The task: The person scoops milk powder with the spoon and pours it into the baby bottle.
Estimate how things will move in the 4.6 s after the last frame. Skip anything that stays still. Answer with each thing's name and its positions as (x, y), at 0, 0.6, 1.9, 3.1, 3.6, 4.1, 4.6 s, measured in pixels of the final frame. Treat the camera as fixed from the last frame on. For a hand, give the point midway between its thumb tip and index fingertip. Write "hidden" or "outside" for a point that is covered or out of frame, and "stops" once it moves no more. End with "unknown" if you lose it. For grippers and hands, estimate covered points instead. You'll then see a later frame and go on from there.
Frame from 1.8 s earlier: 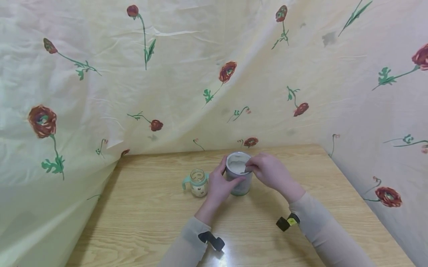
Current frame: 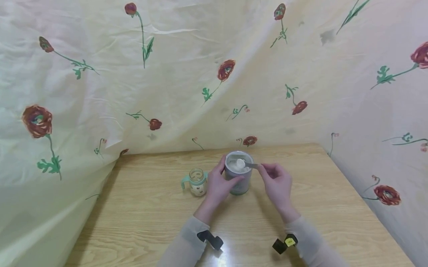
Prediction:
small metal measuring spoon: (249, 165) (249, 165) (249, 164) (247, 163) (243, 162) (235, 160) (221, 164)
left hand: (242, 165) (242, 165) (242, 164) (230, 162) (213, 159) (200, 165) (200, 173)
right hand: (268, 166) (269, 169) (269, 166) (268, 165) (264, 164) (255, 163) (241, 167)

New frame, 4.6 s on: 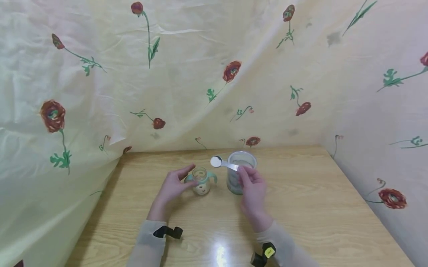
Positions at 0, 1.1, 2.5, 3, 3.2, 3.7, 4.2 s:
small metal measuring spoon: (226, 165) (215, 169) (209, 173) (207, 175) stops
right hand: (246, 168) (235, 170) (227, 176) (223, 179) stops

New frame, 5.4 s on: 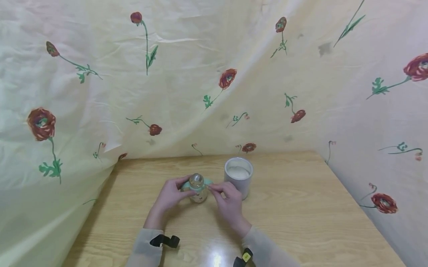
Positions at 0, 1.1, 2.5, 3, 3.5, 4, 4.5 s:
small metal measuring spoon: (203, 183) (203, 182) (249, 170) (245, 170) (247, 175) stops
left hand: (202, 184) (201, 183) (237, 172) (242, 171) stops
right hand: (217, 189) (218, 187) (263, 173) (256, 172) (254, 173) (252, 174) (253, 170)

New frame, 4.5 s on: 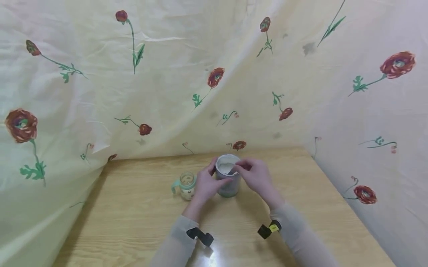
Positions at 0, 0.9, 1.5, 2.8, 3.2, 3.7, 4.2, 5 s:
small metal measuring spoon: (232, 171) (236, 169) (237, 168) (237, 167) (237, 165) (237, 165) (233, 165) (204, 175)
left hand: (232, 167) (232, 167) (232, 166) (231, 166) (230, 165) (213, 162) (189, 170) (191, 180)
right hand: (241, 167) (255, 169) (256, 170) (257, 169) (257, 167) (258, 166) (254, 166) (225, 175)

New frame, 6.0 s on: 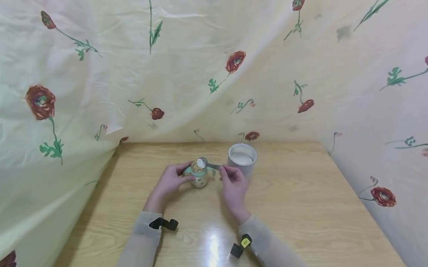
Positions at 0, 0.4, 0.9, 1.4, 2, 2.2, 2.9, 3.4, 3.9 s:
right hand: (229, 168) (225, 171) (218, 176) (218, 175) (218, 176) (219, 175) (219, 176) (219, 175) (225, 171)

